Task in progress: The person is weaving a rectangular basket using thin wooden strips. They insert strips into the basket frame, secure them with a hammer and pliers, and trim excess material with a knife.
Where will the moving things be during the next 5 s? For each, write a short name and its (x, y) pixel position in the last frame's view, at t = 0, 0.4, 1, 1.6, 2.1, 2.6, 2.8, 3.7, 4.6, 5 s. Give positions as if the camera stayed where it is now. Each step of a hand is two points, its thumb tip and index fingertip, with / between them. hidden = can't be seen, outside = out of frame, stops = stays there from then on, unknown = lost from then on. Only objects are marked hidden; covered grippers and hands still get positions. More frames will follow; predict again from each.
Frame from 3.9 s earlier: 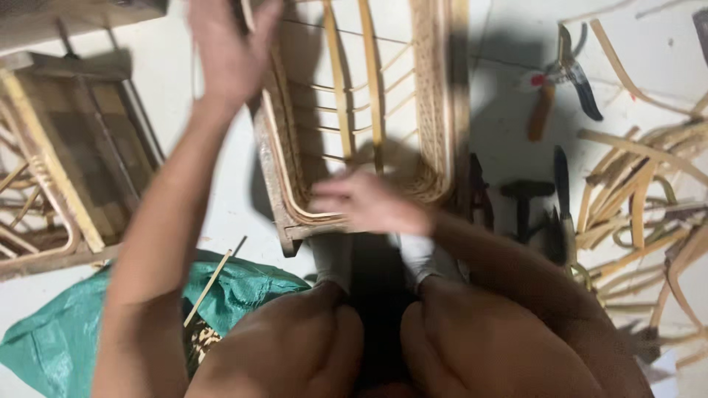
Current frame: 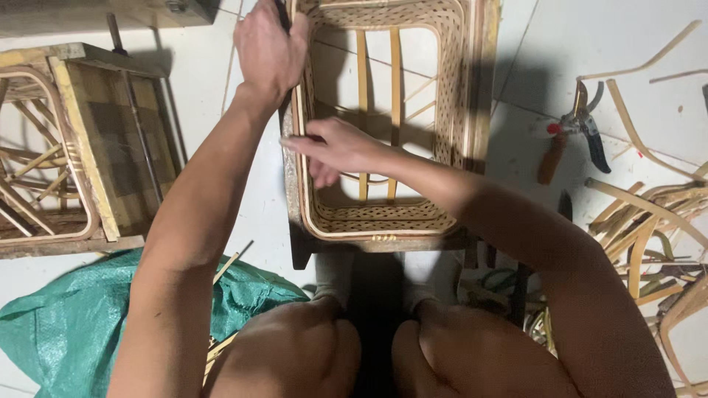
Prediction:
woven rectangular basket in wooden frame: (382, 116) (386, 115) (382, 113) (383, 108) (390, 108) (405, 113) (400, 115) (390, 103) (401, 105) (398, 108)
orange and black pruning shears: (577, 125) (577, 125) (577, 125) (577, 125) (577, 125) (577, 125) (577, 125) (577, 125) (705, 143) (421, 74)
right hand: (292, 140)/(313, 156) (293, 138)/(310, 157) (314, 231)/(315, 227) outside outside unknown

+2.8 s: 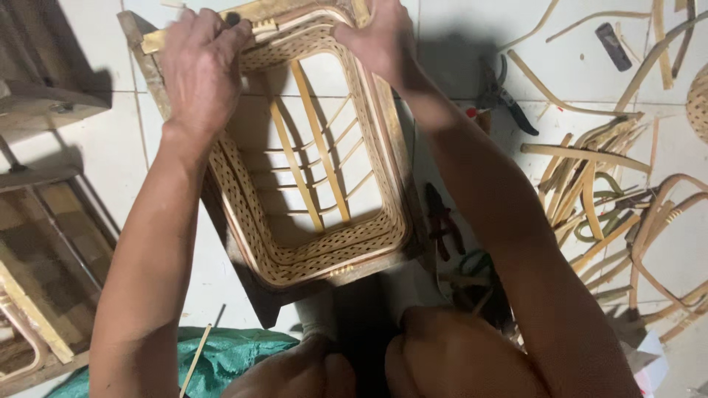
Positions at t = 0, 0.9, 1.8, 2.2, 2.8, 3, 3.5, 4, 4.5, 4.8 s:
woven rectangular basket in wooden frame: (304, 144) (287, 137) (298, 136) (294, 140) stops
orange and black pruning shears: (496, 97) (496, 97) (584, 91) (304, 102) (289, 88) (287, 84) (313, 87) (523, 81) (515, 79) (515, 79)
left hand: (231, 38)/(245, 27) (222, 45)/(231, 29) (228, 37)/(237, 17) (233, 38)/(238, 15) (232, 45)/(243, 15) (231, 47)/(245, 15) (231, 43)/(248, 12) (261, 44)/(257, 32) (256, 42)/(242, 31) (259, 49)/(241, 30)
right hand: (338, 27)/(354, 0) (521, 27)/(524, 26) (570, 108)/(549, 108) (305, 140)/(300, 121) (280, 115)/(283, 94) (279, 114)/(286, 82) (308, 116)/(308, 103) (507, 97)/(542, 86) (349, 90)/(340, 83) (258, 16)/(264, 28)

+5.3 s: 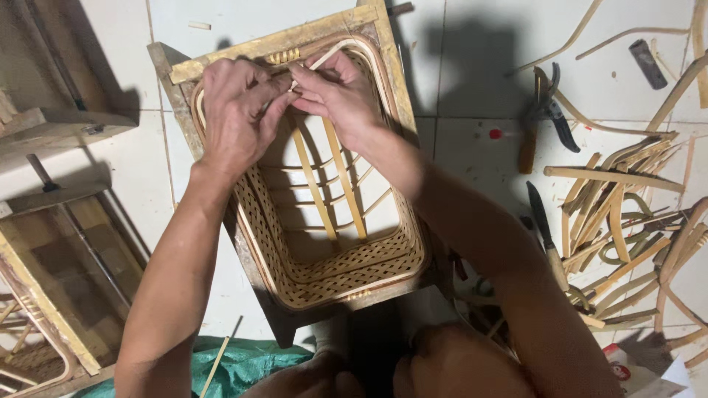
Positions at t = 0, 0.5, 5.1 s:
woven rectangular basket in wooden frame: (313, 168) (314, 172) (297, 188)
left hand: (293, 100)/(284, 87) (291, 103)/(287, 91) (239, 156)/(230, 153)
right hand: (298, 70)/(306, 67) (302, 75)/(309, 72) (474, 294)/(471, 277)

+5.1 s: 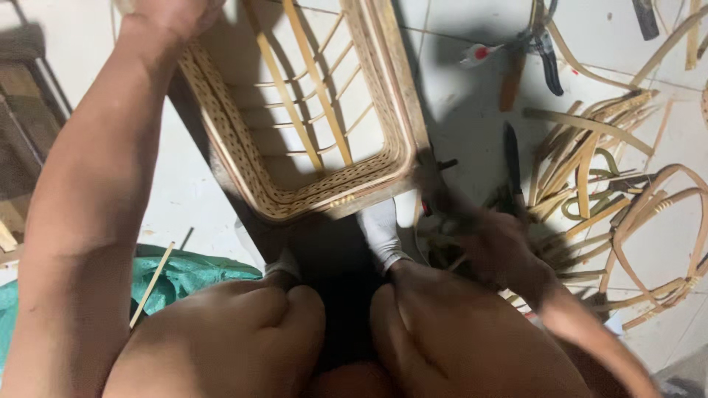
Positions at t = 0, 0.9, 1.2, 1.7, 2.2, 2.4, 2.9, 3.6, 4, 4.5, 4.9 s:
woven rectangular basket in wooden frame: (285, 77) (298, 77) (305, 72) (298, 77) (304, 74) (305, 73) (297, 78) (294, 94) (301, 93) (299, 94) (291, 93)
dark-handled hammer: (470, 221) (497, 197) (472, 193) (507, 153) (495, 142) (491, 137) (530, 182) (476, 211) (475, 174) stops
left hand: (225, 19)/(215, 17) outside outside outside outside outside outside outside outside outside outside
right hand: (451, 220)/(450, 207) (479, 207)/(475, 202) (457, 210)/(458, 185) (486, 173)/(495, 164) (432, 158)/(444, 149) (431, 157)/(440, 146) (527, 187)/(517, 185) (493, 209)/(498, 205) (246, 69)/(247, 76) outside/(198, 28) (292, 11)/(290, 16)

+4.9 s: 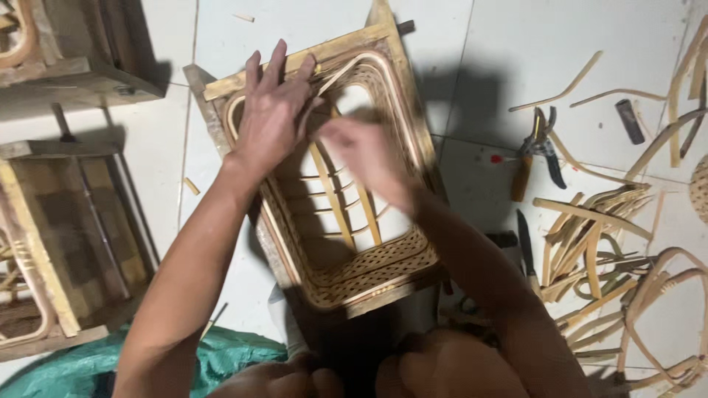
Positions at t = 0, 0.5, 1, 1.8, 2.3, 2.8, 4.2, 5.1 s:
woven rectangular basket in wooden frame: (330, 179) (334, 176) (333, 174) stops
orange and black pruning shears: (539, 146) (539, 146) (539, 146) (546, 141) (574, 143) (347, 134) (396, 124) (541, 146)
left hand: (318, 91)/(311, 69) (313, 90)/(306, 91) (305, 91)/(294, 100) (301, 97)/(299, 89) (293, 74)/(299, 67) (301, 76)/(301, 68) (301, 72)/(307, 60) (307, 81)/(296, 74)
right hand: (334, 112)/(329, 113) (374, 60)/(386, 32) (319, 68)/(315, 79) (523, 117)/(548, 109) (571, 151)/(562, 155) (340, 167)/(337, 158) (391, 141)/(390, 118) (403, 115)/(391, 115)

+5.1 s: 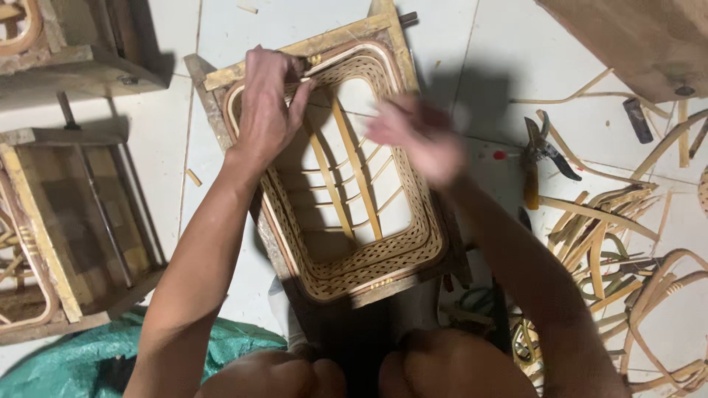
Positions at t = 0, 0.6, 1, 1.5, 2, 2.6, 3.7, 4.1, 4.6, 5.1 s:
woven rectangular basket in wooden frame: (334, 168) (337, 165) (337, 164) (335, 165) (338, 169) (339, 172) (348, 168) (350, 170) (342, 168) hidden
dark-handled hammer: (501, 304) (501, 304) (501, 304) (501, 304) (501, 304) (501, 304) (501, 304) (511, 262) (569, 264) (527, 253)
left hand: (308, 80)/(296, 73) (314, 92)/(309, 79) (316, 94)/(312, 81) (316, 96)/(304, 88) (320, 96)/(308, 93) (312, 94)/(304, 91) (310, 103)/(311, 89) (297, 95)/(300, 85) (288, 94)/(288, 91) unknown
right hand: (401, 115)/(389, 115) (323, 65)/(327, 74) (325, 67)/(325, 74) (322, 69)/(324, 79) (376, 62)/(400, 30) (351, 75)/(339, 81) (516, 174)/(512, 167) (497, 258)/(509, 251) (553, 274)/(554, 251) (473, 252)/(474, 231)

